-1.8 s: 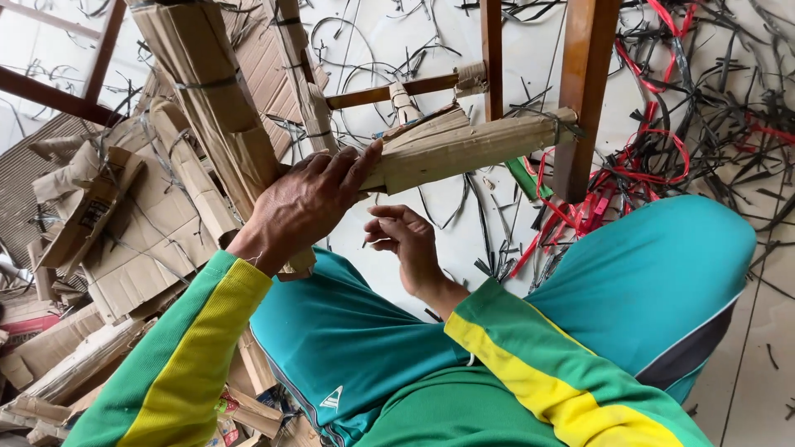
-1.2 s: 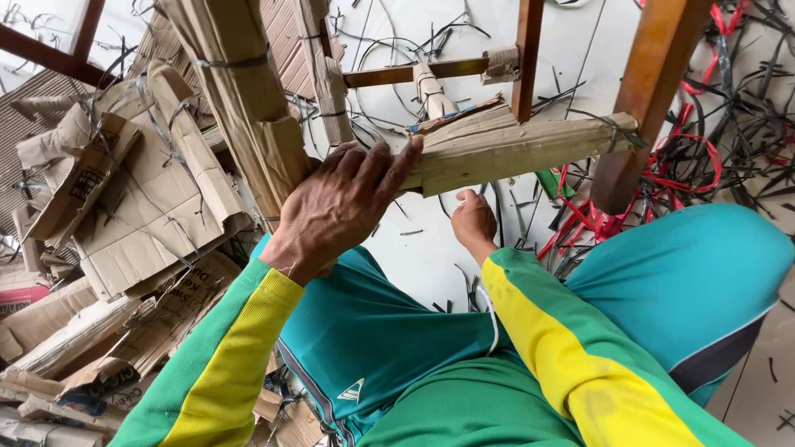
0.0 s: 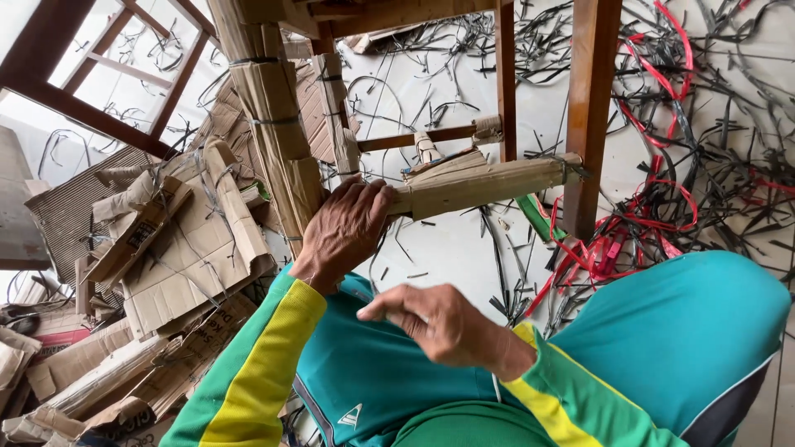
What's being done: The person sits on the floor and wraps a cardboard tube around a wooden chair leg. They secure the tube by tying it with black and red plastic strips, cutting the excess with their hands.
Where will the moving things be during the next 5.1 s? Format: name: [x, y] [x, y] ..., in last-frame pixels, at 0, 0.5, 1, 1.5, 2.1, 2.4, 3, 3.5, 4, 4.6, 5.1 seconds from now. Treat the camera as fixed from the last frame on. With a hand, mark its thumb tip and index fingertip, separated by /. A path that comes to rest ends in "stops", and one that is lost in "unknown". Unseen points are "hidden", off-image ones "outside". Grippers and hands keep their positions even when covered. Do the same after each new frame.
black plastic tying strip: [376, 296] [409, 267] [429, 229] [410, 251] [399, 248] [394, 229] [398, 235] [398, 233] [403, 220] [397, 242] [397, 223]
left hand: [386, 209]/[390, 191] [390, 215]/[391, 189] [389, 216]/[391, 190] [388, 217]/[391, 190] [388, 222]/[383, 196] [386, 220]/[381, 187] [385, 219]/[383, 193] [392, 220]/[404, 184] [392, 221]/[402, 193] [399, 219]/[403, 212] [393, 218]/[398, 213]
right hand: [386, 321]/[366, 312] [416, 255]/[412, 236] [466, 234]/[460, 247] [430, 260]/[440, 265] [418, 238]/[404, 228] [404, 229]/[394, 215] [401, 220]/[396, 221] [397, 225]/[399, 226] [399, 234]/[383, 236] [403, 257]/[389, 263] [403, 272]/[392, 284]

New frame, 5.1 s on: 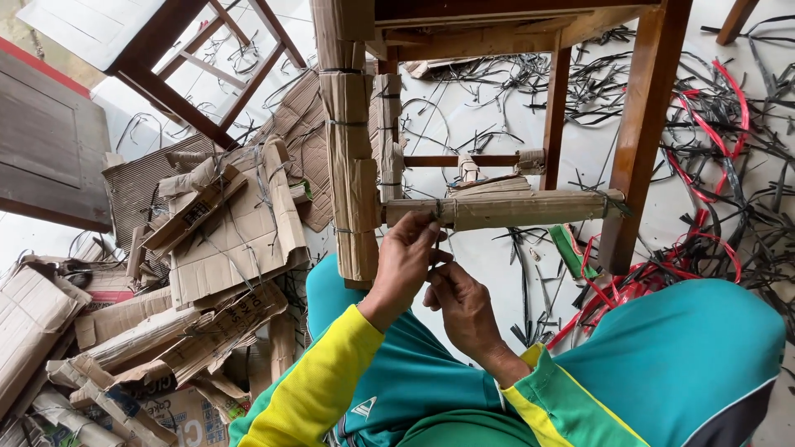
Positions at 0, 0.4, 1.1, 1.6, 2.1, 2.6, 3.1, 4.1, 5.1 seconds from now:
black plastic tying strip: [439, 230] [439, 227] [435, 224] [436, 225] [437, 225] [434, 230] [429, 228] [421, 231] [423, 231]
left hand: [436, 224]/[441, 221] [433, 234]/[442, 231] [431, 249]/[442, 240] [428, 260]/[442, 248] [429, 260]/[439, 252] [407, 249]/[412, 244] [443, 244]/[440, 243] [415, 238]/[419, 240] [417, 244]/[412, 227]
right hand: [437, 276]/[425, 285] [457, 241]/[437, 245] [435, 225]/[437, 234] [435, 231]/[437, 237] [426, 226]/[432, 233] [433, 236]/[434, 241] [433, 248]/[426, 237] [430, 241]/[419, 229] [429, 240]/[428, 240]

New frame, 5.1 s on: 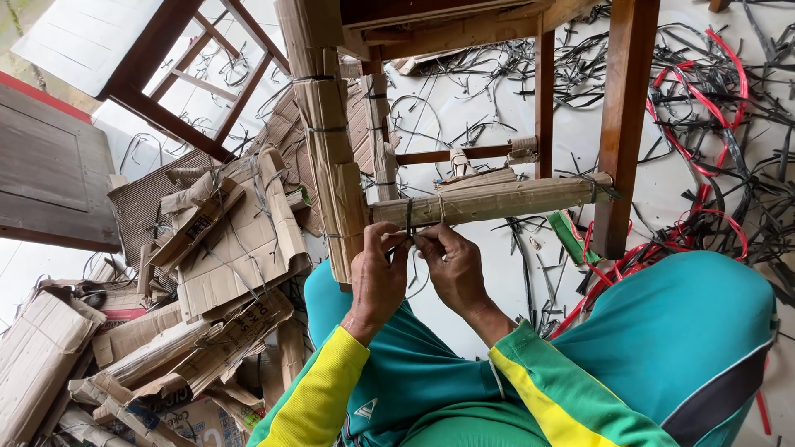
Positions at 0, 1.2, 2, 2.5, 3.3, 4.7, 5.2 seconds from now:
left hand: [405, 243]/[398, 227] [405, 208]/[402, 208] [417, 237]/[427, 225] [417, 235]/[423, 228] [418, 228]/[405, 231] [421, 229]/[422, 229] [423, 226]/[427, 230]
right hand: [416, 238]/[416, 238] [428, 235]/[421, 240] [429, 246]/[430, 256] [437, 230]/[433, 233] [426, 227]/[424, 228] [433, 224]/[427, 231] [430, 229]/[421, 237]

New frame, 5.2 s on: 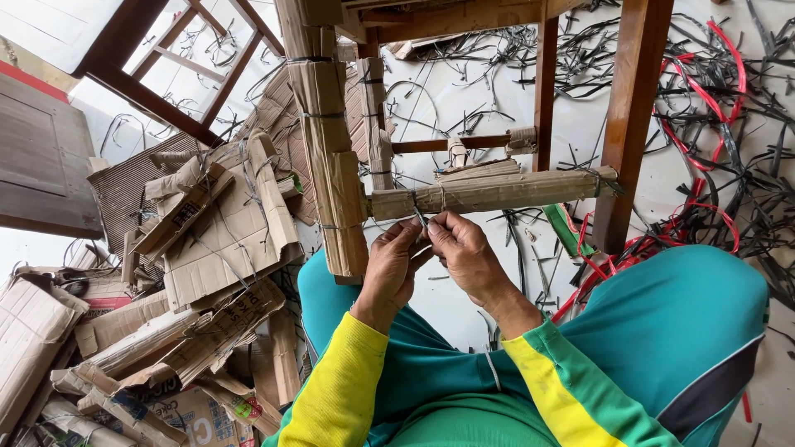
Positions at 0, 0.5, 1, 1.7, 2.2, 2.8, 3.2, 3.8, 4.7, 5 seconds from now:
left hand: [422, 218]/[426, 222] [411, 214]/[422, 222] [407, 228]/[414, 228] [411, 235]/[412, 231] [421, 237]/[420, 237] [411, 224]/[411, 220] [414, 226]/[411, 221] [409, 237]/[419, 218] [408, 221]/[414, 222] [407, 222]/[413, 222]
right hand: [430, 222]/[421, 229] [428, 248]/[424, 252] [449, 220]/[438, 230] [439, 232]/[430, 224] [425, 233]/[416, 228] [423, 228]/[419, 229] [418, 223]/[419, 226] [416, 229]/[416, 229] [433, 229]/[428, 234] [431, 227]/[421, 233]

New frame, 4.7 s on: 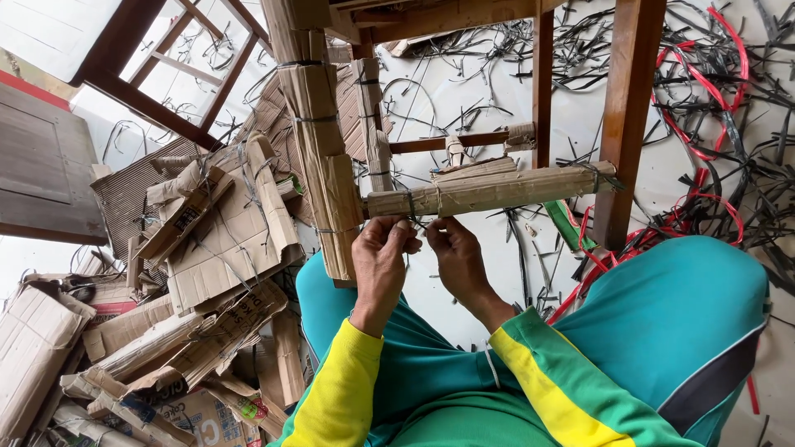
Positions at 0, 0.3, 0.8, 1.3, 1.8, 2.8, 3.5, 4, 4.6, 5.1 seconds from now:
black plastic tying strip: [414, 220] [416, 219] [415, 221] [431, 240] [460, 239] [445, 240] [442, 245] [419, 232] [405, 230] [404, 227]
red utility knife: hidden hidden hidden [652, 252] [652, 252] [669, 224] [542, 291] [488, 276] [460, 275] [462, 256]
red plastic strip: [593, 263] [593, 263] [593, 263] [593, 263] [593, 263] [640, 244] [602, 279] [587, 278] [576, 280] [570, 267]
left hand: [405, 221]/[411, 222] [403, 222]/[410, 221] [409, 223]/[412, 223] [395, 214]/[422, 217] [393, 208]/[426, 218] [407, 216]/[413, 223] [414, 227]/[401, 223] [386, 215]/[394, 223] [391, 231]/[393, 232] [369, 220]/[393, 226]
right hand: [431, 228]/[426, 233] [429, 226]/[419, 232] [425, 217]/[424, 231] [444, 259]/[441, 267] [557, 267]/[551, 266] [644, 231]/[657, 229] [536, 293]/[536, 292] [506, 314]/[483, 297] [490, 313]/[466, 302] [477, 279]/[467, 273]

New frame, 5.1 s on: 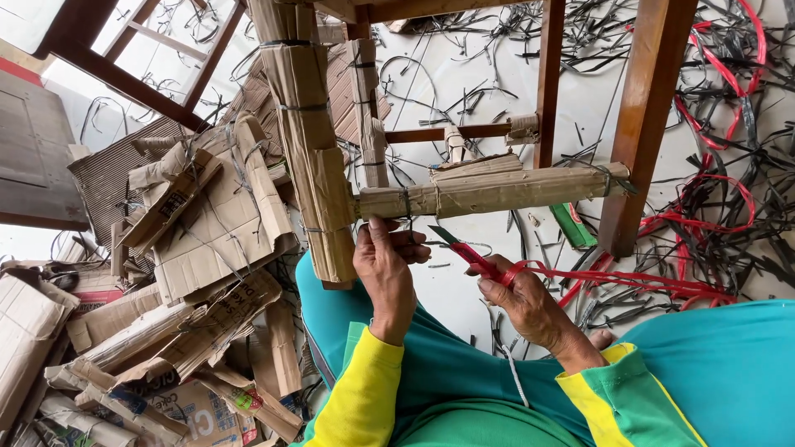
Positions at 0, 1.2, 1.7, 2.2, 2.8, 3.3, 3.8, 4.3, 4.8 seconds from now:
wooden chair partly wrapped in cardboard: [456, 102] [456, 102] [456, 102] [457, 96] [445, 62] [442, 61] [449, 63] [450, 51] [423, 59]
red utility knife: [472, 257] [455, 234] [477, 255] [515, 275] [531, 276] stops
red plastic strip: [596, 277] [586, 254] [590, 259] [594, 265] [562, 282] stops
left hand: [372, 217]/[397, 223] [407, 236]/[414, 241] [446, 259]/[443, 255] [344, 252]/[298, 235] [335, 204]/[301, 178] [330, 205]/[328, 239] [329, 224]/[329, 243] [324, 213]/[324, 233] [321, 153]/[317, 199]
right hand: [486, 280]/[475, 273] [457, 241]/[450, 227] [482, 266]/[486, 264] [538, 288]/[536, 284] [678, 182]/[669, 167] [684, 169]/[609, 216] [685, 179]/[617, 215] [687, 161]/[616, 200] [655, 107]/[603, 147]

